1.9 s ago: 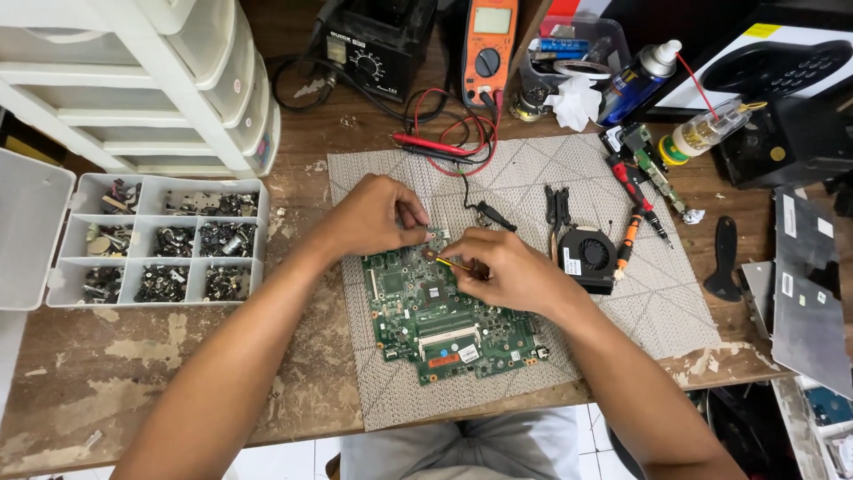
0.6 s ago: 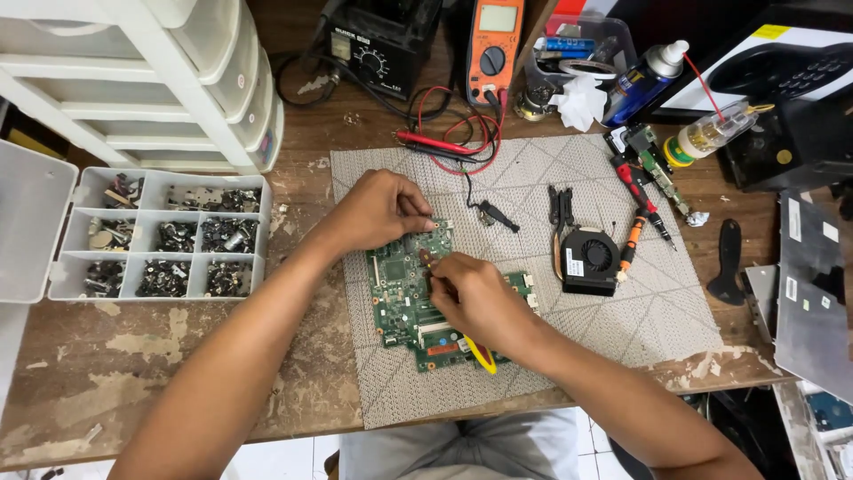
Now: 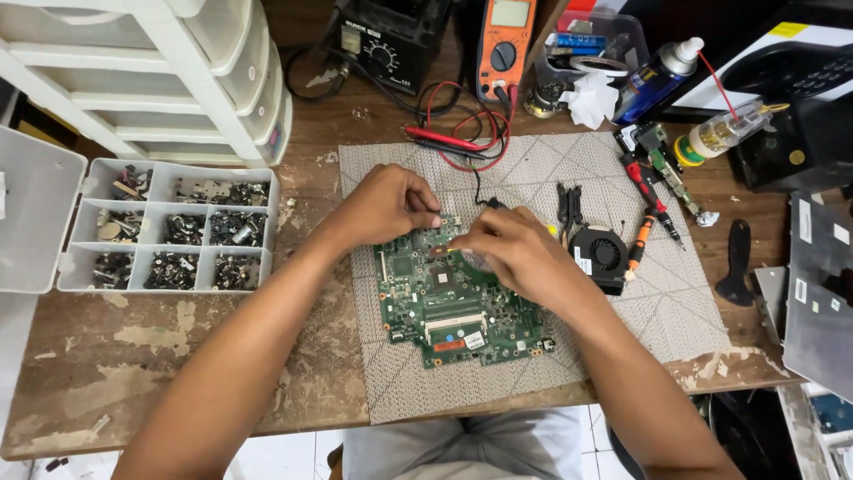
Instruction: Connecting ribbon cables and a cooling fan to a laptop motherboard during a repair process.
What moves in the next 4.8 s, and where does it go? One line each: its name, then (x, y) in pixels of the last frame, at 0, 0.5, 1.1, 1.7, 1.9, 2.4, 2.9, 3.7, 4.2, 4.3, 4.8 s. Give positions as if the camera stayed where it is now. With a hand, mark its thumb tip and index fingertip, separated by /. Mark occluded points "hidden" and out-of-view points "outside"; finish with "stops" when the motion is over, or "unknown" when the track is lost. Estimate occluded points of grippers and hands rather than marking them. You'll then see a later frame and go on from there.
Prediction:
yellow-handled small brush: (493, 240) (476, 235) (470, 236) (502, 231) (499, 235) (485, 248) (488, 257) (481, 251) (492, 259) (487, 262) (498, 260)
left hand: (436, 225)/(437, 212) (437, 225)/(439, 213) (435, 226)/(437, 214) (422, 273)/(444, 212) (422, 270)/(445, 212) (418, 254)/(442, 211) (429, 252)/(440, 214) (431, 253)/(439, 215) (437, 262)/(440, 213) stops
right hand: (490, 251)/(456, 252) (475, 251)/(442, 258) (462, 246)/(433, 251) (478, 240)/(466, 237) (474, 249)/(462, 245) (461, 261)/(450, 261) (472, 267)/(465, 272) (457, 265)/(447, 269) (468, 275)/(464, 276) (460, 279)/(458, 280) (477, 280)/(474, 281)

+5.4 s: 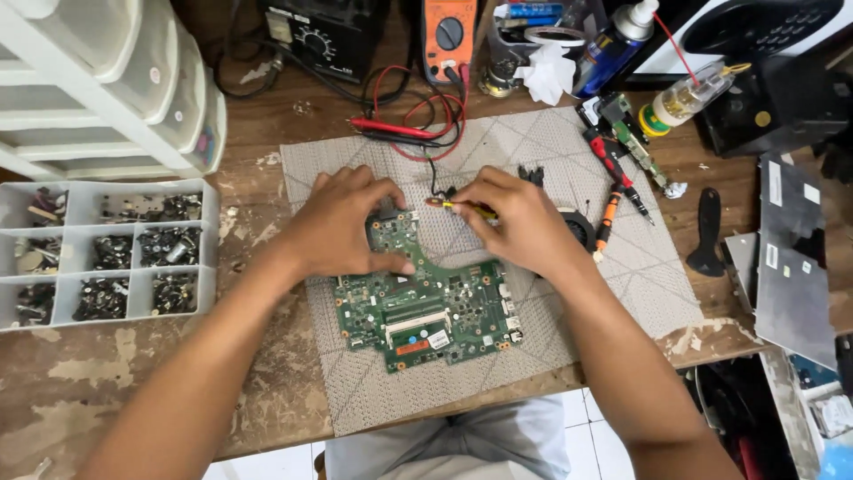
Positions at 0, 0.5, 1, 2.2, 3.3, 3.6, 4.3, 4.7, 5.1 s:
yellow-handled small brush: (488, 213) (480, 226) (470, 229) (448, 266) (458, 257) (458, 258) (461, 251) (462, 250) (488, 215)
left hand: (409, 276)/(400, 211) (409, 275)/(402, 211) (410, 283)/(402, 209) (388, 258)/(400, 205) (389, 259)/(401, 206) (390, 256)/(400, 207) (388, 257)/(399, 207) (389, 254)/(399, 203) (392, 236)/(400, 209)
right hand: (462, 210)/(455, 207) (457, 226)/(449, 223) (444, 231)/(436, 226) (426, 274)/(417, 277) (438, 276)/(430, 281) (438, 279)/(428, 283) (443, 270)/(432, 273) (442, 271)/(431, 274) (465, 214)/(456, 211)

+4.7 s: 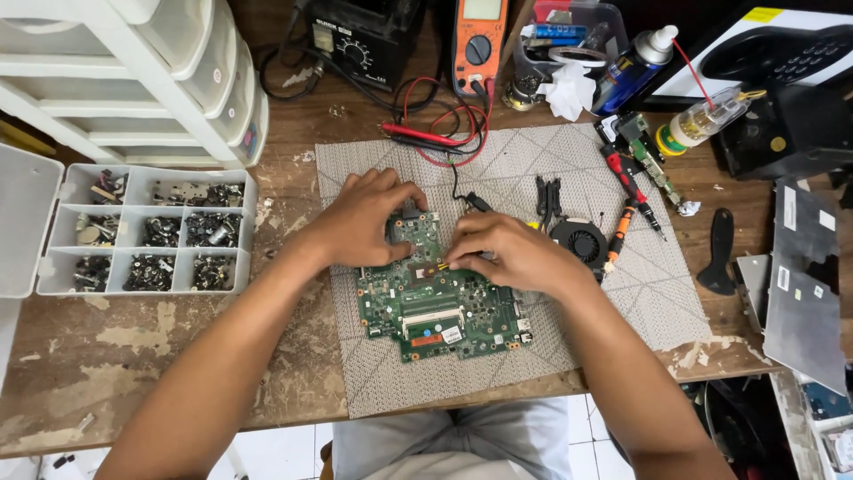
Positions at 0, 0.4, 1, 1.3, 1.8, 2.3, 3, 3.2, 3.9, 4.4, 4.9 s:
yellow-handled small brush: (480, 248) (506, 217) (522, 212) (529, 207) stops
black bar-shaped part with cable and white connector: (477, 203) (477, 203) (491, 201) (481, 209) (479, 215) (478, 221) (468, 210) (469, 209) (462, 204) stops
left hand: (410, 250)/(422, 203) (413, 233)/(422, 208) (410, 232)/(418, 216) (413, 232)/(423, 212) (421, 222)/(428, 195) (428, 218)/(434, 210) (439, 240)/(444, 211) (435, 239)/(441, 215) stops
right hand: (459, 268)/(448, 271) (483, 217)/(476, 213) (480, 206)/(478, 198) (465, 218)/(465, 197) (478, 232)/(468, 224) (494, 228)/(468, 214) (473, 224)/(463, 223) (470, 226)/(461, 226) (462, 228)/(454, 226) stops

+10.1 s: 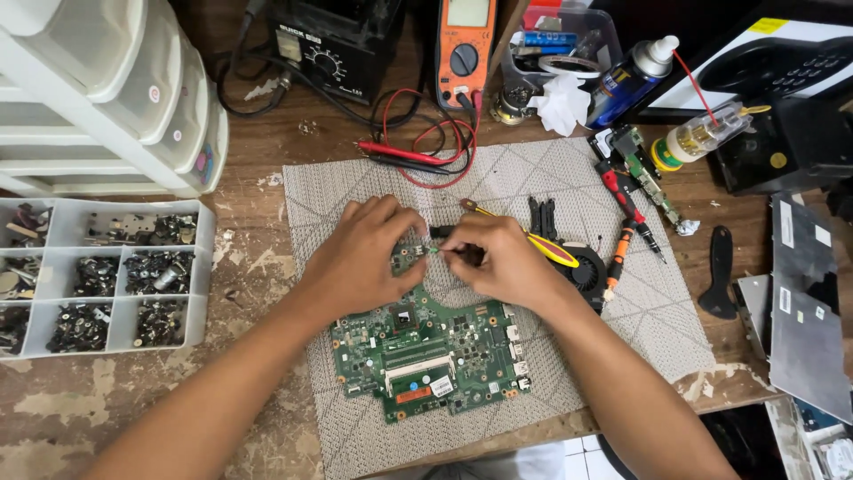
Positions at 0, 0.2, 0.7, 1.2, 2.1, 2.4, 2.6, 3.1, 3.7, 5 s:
left hand: (423, 264)/(419, 240) (420, 266)/(418, 243) (419, 258)/(425, 248) (417, 249)/(419, 247) (406, 259)/(413, 248) stops
right hand: (451, 259)/(443, 255) (459, 251)/(455, 247) (451, 259)/(441, 252) (439, 247)/(432, 246) stops

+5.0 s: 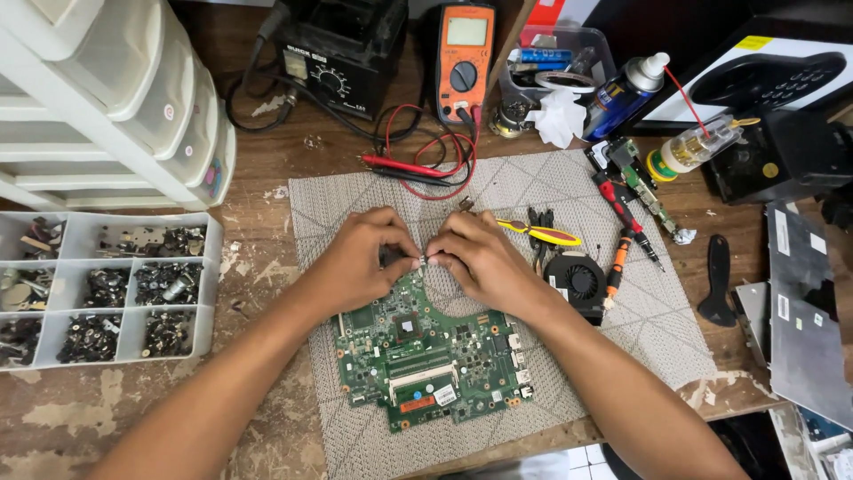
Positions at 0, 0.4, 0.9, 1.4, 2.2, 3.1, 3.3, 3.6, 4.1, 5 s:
yellow-handled small brush: (522, 228) (522, 228) (522, 228) (522, 228) (546, 225) (471, 264) (467, 266) (472, 269) (459, 277) (425, 342)
left hand: (411, 264)/(414, 261) (414, 265)/(418, 266) (407, 268)/(412, 262) (408, 268)/(412, 264) (409, 266)/(413, 262) (403, 264)/(420, 254) (395, 263)/(423, 243) (390, 261)/(421, 238) (384, 245)/(419, 225) (380, 238)/(420, 228)
right hand: (438, 261)/(431, 260) (433, 260)/(431, 260) (437, 261)/(433, 256) (437, 265)/(431, 260) (481, 230)/(477, 212) (457, 269)/(447, 270) (458, 270)/(451, 275) (457, 272)/(449, 276) (456, 255)/(440, 246) (416, 287)/(419, 281)

